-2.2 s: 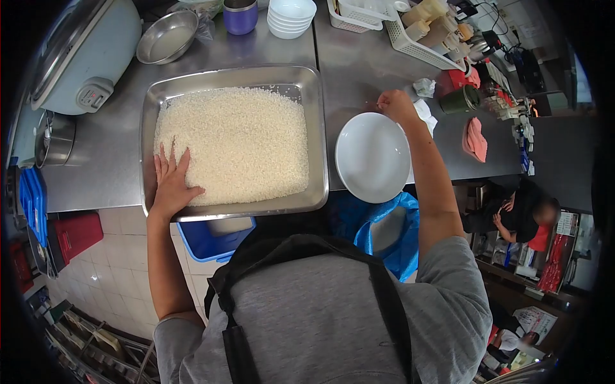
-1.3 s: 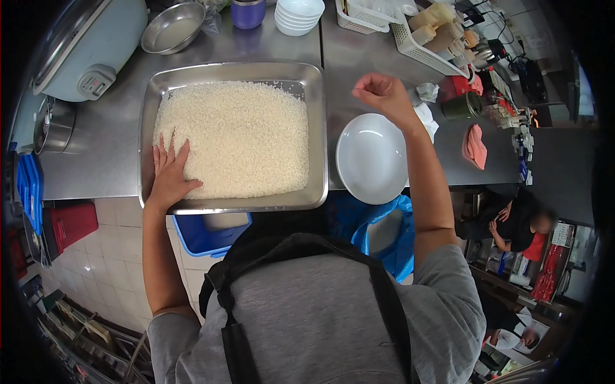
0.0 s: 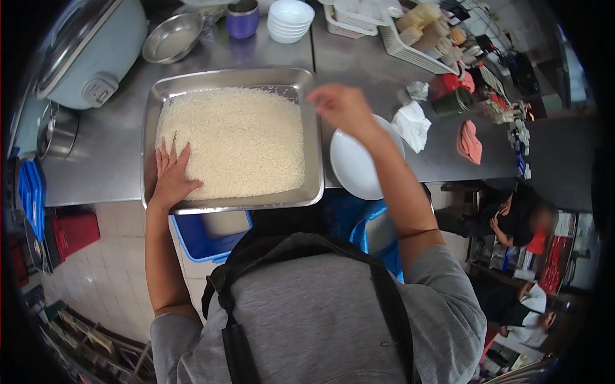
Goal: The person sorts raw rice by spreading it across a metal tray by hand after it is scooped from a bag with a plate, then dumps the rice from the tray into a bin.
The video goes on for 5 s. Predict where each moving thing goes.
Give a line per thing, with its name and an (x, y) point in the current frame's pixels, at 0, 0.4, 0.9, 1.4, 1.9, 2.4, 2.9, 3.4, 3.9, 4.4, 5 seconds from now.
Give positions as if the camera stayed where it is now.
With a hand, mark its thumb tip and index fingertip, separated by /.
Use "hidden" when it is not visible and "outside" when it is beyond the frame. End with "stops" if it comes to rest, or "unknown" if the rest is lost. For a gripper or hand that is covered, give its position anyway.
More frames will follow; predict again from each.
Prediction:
white plate: (365, 158) (365, 158) (365, 158) (365, 158) (365, 158) (365, 158) (365, 158) (367, 155) (362, 103) stops
small crumpled plastic packet: (417, 91) (417, 91) (417, 91) (417, 88) (467, 143) (470, 152) (468, 158) (468, 158) (468, 158) (468, 158) hidden
left hand: (198, 186)/(187, 144) (200, 186)/(186, 143) (199, 188)/(184, 145) (198, 190)/(183, 148) (196, 190)/(182, 147) (194, 190)/(181, 146) (196, 176)/(190, 148) (250, 170)/(248, 134) (274, 137)/(279, 109) (216, 133)/(203, 108) (265, 164)/(268, 140)
right hand: (322, 109)/(313, 101) (367, 321)/(372, 338) (385, 195)/(386, 186) (410, 92)/(420, 82) (448, 155)/(462, 149) (447, 155)/(460, 156) (426, 146)/(434, 141) (336, 184)/(339, 163) (340, 139)/(337, 116) (318, 193)/(317, 153) (318, 188)/(317, 152)

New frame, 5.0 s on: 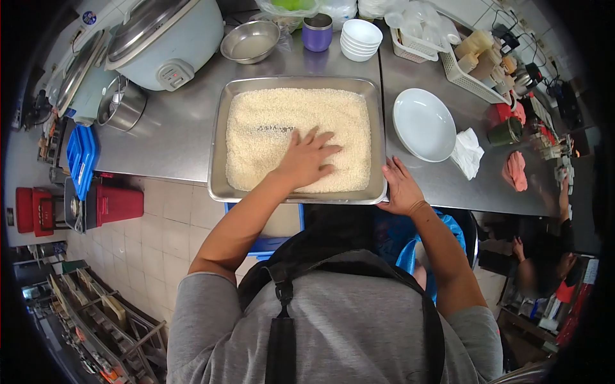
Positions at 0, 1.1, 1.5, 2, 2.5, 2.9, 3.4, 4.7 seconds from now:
left hand: (332, 169)/(337, 148) (358, 153)/(367, 130) (311, 127)/(317, 106) (333, 169)/(328, 145) (263, 127)/(251, 108) (276, 105)/(269, 93) (294, 133)/(288, 118) (302, 172)/(290, 149)

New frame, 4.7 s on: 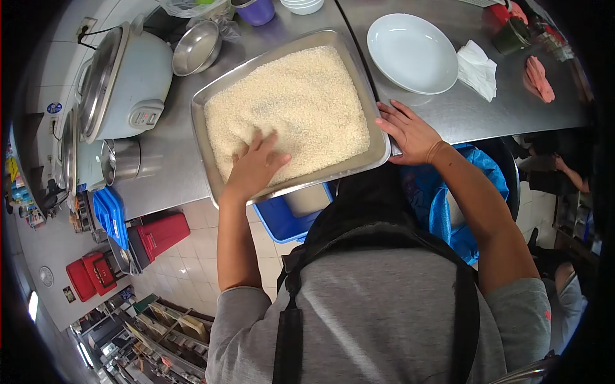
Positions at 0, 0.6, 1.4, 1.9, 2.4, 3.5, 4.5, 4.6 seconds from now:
left hand: (289, 157)/(273, 135) (296, 167)/(303, 157) (306, 148)/(310, 135) (324, 77)/(330, 61) (271, 83)/(272, 69) (243, 120)/(236, 110) (288, 162)/(264, 135) (300, 143)/(279, 116)

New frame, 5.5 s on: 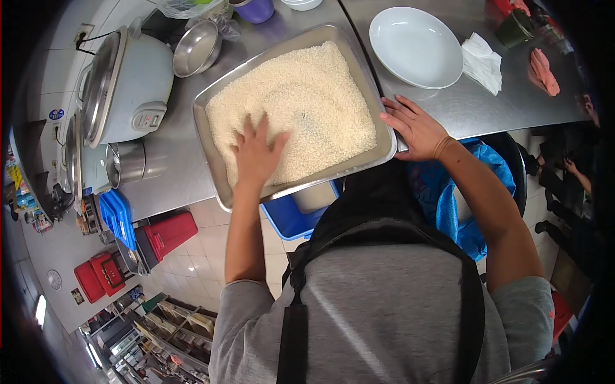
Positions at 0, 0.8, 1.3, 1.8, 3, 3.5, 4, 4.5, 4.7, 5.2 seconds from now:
rectangular metal tray: (293, 116) (291, 117) (266, 164) (259, 254) (267, 222) (266, 222) (274, 227) (220, 258) (213, 241) (288, 130)
left hand: (288, 136)/(264, 116) (221, 161)/(199, 150) (237, 237)/(234, 229) (268, 314)/(269, 314) (264, 249)/(253, 241) (258, 266)/(247, 253) (253, 272)/(245, 259) (199, 310)/(188, 299) (192, 305)/(182, 293) (228, 196)/(223, 187)

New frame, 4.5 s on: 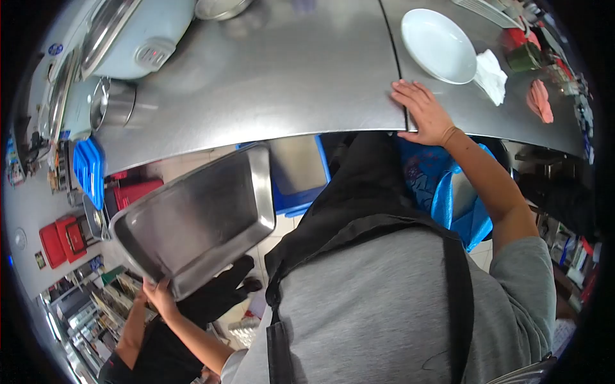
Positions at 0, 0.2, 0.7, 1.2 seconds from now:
rectangular metal tray: (197, 221) (192, 200) (298, 95) (311, 75)
white plate: (439, 46) (439, 46) (440, 46) (494, 135)
left hand: (165, 279)/(154, 265) (159, 272)/(148, 257) (220, 150)/(216, 140) (203, 106)/(219, 100)
right hand: (404, 132)/(394, 93) (402, 121)/(401, 88) (445, 75)/(445, 70) (500, 159)/(497, 148)

